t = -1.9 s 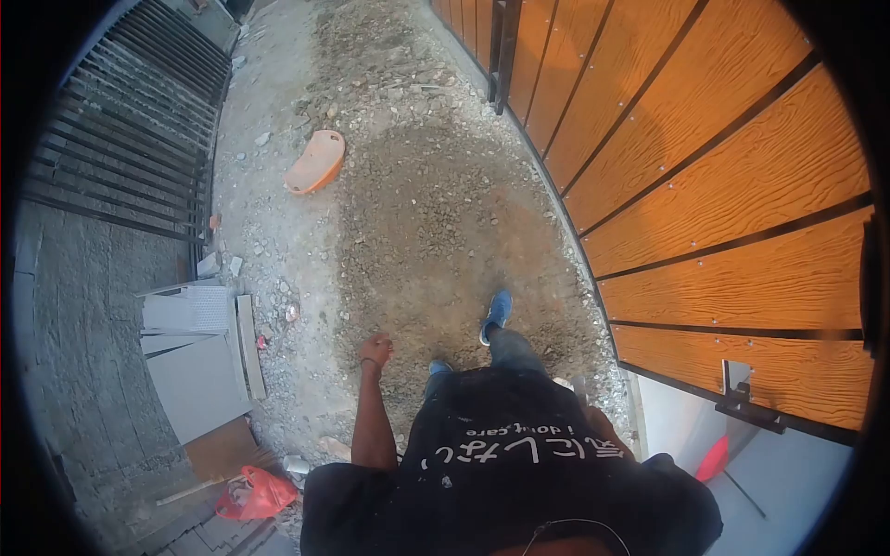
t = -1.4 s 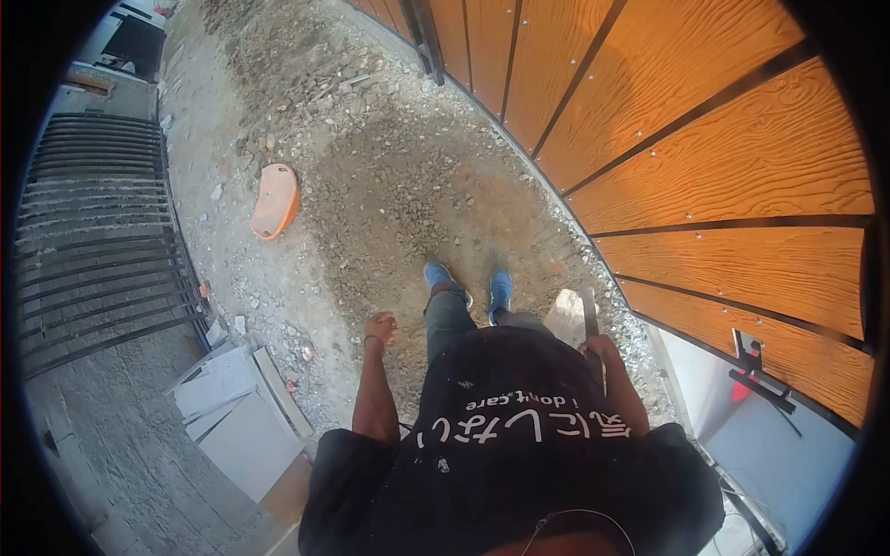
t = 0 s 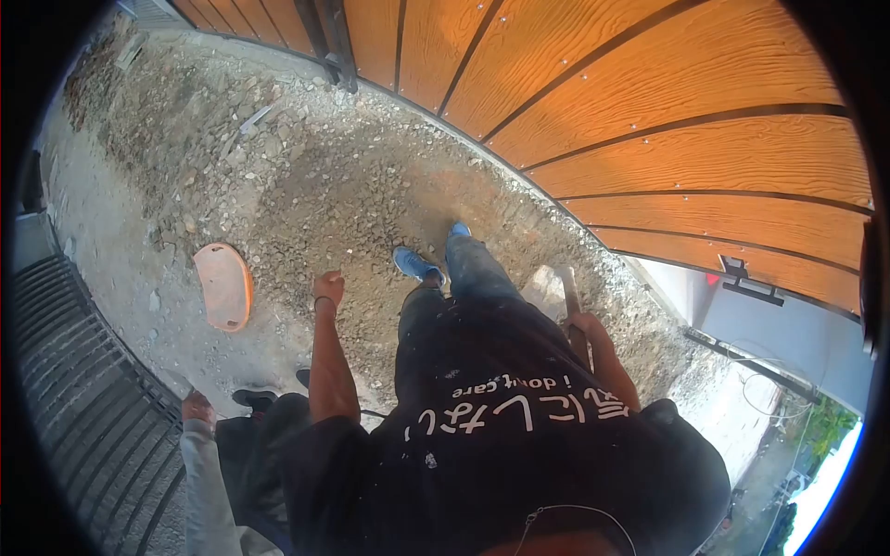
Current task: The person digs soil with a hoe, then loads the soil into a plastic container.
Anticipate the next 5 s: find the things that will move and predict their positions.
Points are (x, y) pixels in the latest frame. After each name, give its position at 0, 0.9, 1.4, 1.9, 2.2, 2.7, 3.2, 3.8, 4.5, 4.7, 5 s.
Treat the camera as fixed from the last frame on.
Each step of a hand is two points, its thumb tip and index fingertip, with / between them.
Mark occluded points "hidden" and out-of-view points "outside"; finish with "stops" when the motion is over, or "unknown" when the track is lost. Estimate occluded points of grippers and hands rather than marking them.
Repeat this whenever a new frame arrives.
hoe with wooden handle: (570, 300) (511, 386) (495, 404) (504, 406) stops
left hand: (338, 280)/(341, 274) (402, 338)/(405, 334) (418, 351)/(419, 345) unknown
right hand: (565, 324)/(566, 326) (526, 425)/(526, 422) (515, 436)/(515, 433) unknown

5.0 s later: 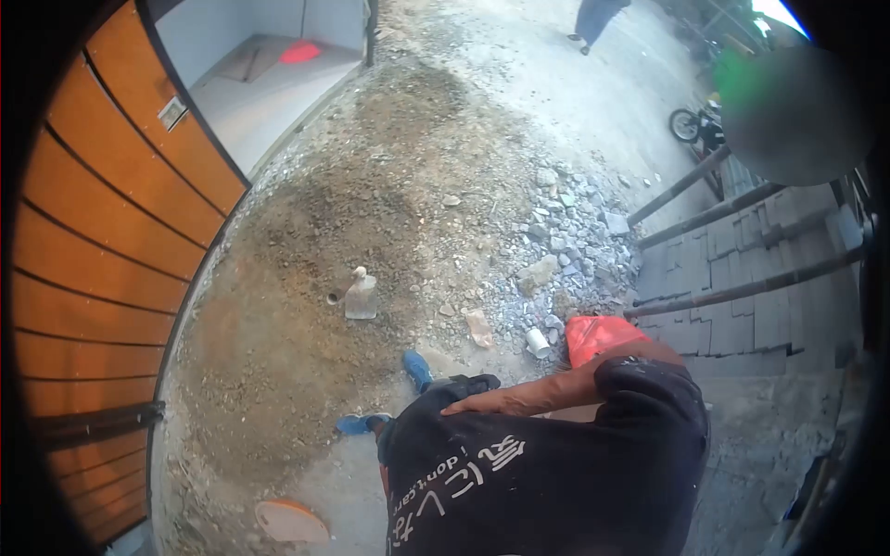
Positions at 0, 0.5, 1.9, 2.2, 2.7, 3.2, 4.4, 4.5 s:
left hand: (431, 412)/(425, 376) (471, 375)/(479, 340) unknown
right hand: (445, 410)/(445, 425) (471, 411)/(467, 426) (460, 406)/(461, 425) (451, 406)/(456, 425) (428, 432)/(436, 425) (426, 428)/(434, 430) (449, 410)/(452, 428) (449, 410)/(452, 428)

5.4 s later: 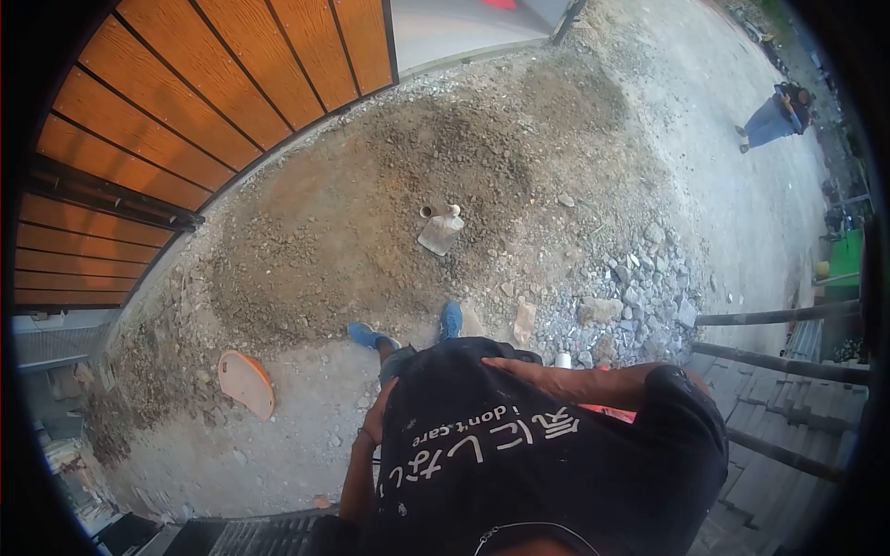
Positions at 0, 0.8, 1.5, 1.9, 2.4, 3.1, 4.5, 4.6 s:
left hand: (407, 419)/(395, 380) (401, 405)/(396, 371) (502, 293)/(516, 260) (589, 195)/(601, 172) (563, 73)/(560, 69) (540, 47)/(529, 48) (527, 76)/(518, 82) (525, 64)/(516, 70)
right hand: (487, 361)/(478, 380) (493, 362)/(483, 379) (607, 279)/(593, 286) (671, 205)/(664, 209) (652, 79)/(643, 84) (607, 14)/(598, 17) outside outside

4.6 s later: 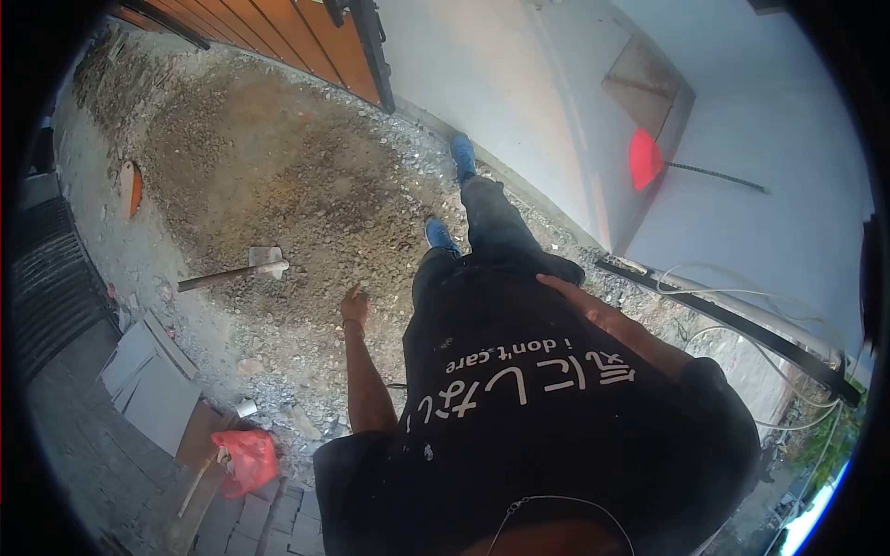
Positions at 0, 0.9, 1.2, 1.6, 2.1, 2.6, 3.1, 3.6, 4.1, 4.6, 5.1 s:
left hand: (368, 295)/(360, 283) (388, 295)/(383, 283) (364, 280)/(356, 268) (384, 299)/(379, 290) (374, 310)/(366, 301) (457, 321)/(448, 312) (532, 310)/(508, 299) (471, 298)/(455, 293) (386, 327)/(379, 322) (322, 233)/(321, 233) (302, 215)/(306, 217)
right hand: (550, 274)/(535, 280) (557, 282)/(546, 290) (556, 279)/(546, 292) (575, 286)/(562, 299) (561, 286)/(551, 300) (648, 323)/(636, 329) (641, 309)/(627, 309) (584, 281)/(584, 286) (426, 154)/(434, 143) (336, 104)/(344, 99) (220, 109)/(227, 108)

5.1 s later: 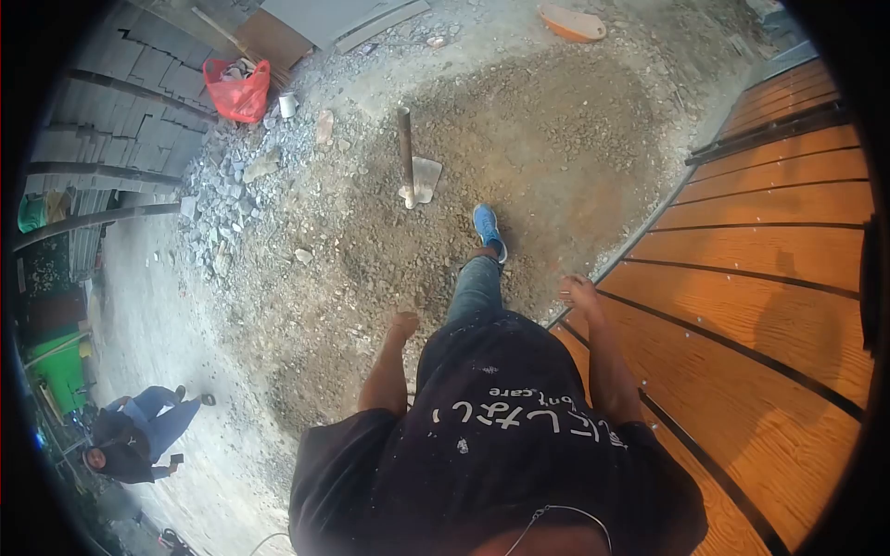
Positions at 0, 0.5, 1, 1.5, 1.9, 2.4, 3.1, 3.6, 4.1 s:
orange plastic scoop basket: (572, 22) (572, 22) (572, 22) (572, 22) (572, 22) (572, 22) (572, 21) outside outside
left hand: (419, 320)/(418, 318) (456, 194)/(454, 189) (470, 128)/(466, 128) (478, 86)/(477, 89) (474, 20)/(470, 23) (500, 6)/(500, 10) outside/(538, 3) (563, 1)/(559, 10) (641, 126)/(639, 128)
right hand: (564, 276)/(564, 278) (597, 166)/(598, 167) (589, 76)/(592, 84) (579, 19)/(582, 26) (590, 18)/(591, 25) outside/(570, 3) (572, 17)/(570, 22) outside outside

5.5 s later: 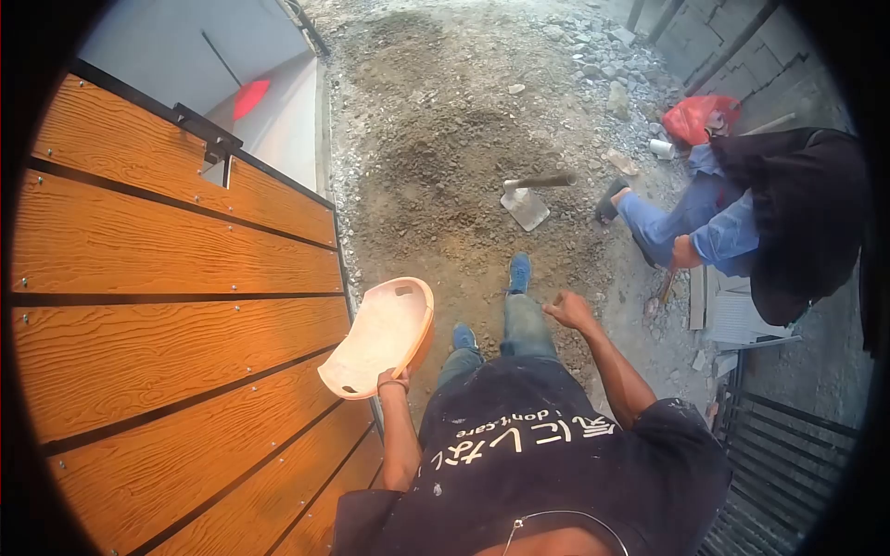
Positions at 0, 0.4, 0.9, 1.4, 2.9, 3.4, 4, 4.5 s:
hoe with wooden handle: (534, 185) (534, 185) (530, 179) (476, 115) (465, 131) (495, 123) (464, 141) (407, 122)
orange plastic scoop basket: (378, 338) (380, 313) (393, 292) (390, 264) (446, 247) stops
left hand: (387, 365)/(395, 363) (384, 339)/(394, 337) (403, 320)/(402, 323) (382, 277)/(385, 283) (442, 126)/(449, 147) (436, 103)/(459, 121) (461, 160)/(457, 166) (410, 120)/(408, 125)
right hand: (545, 310)/(559, 302) (591, 158)/(590, 171) (546, 169)/(551, 170) (474, 74)/(480, 73) (432, 128)/(440, 126) (461, 111)/(467, 113) (435, 131)/(439, 129) (374, 111)/(378, 112)

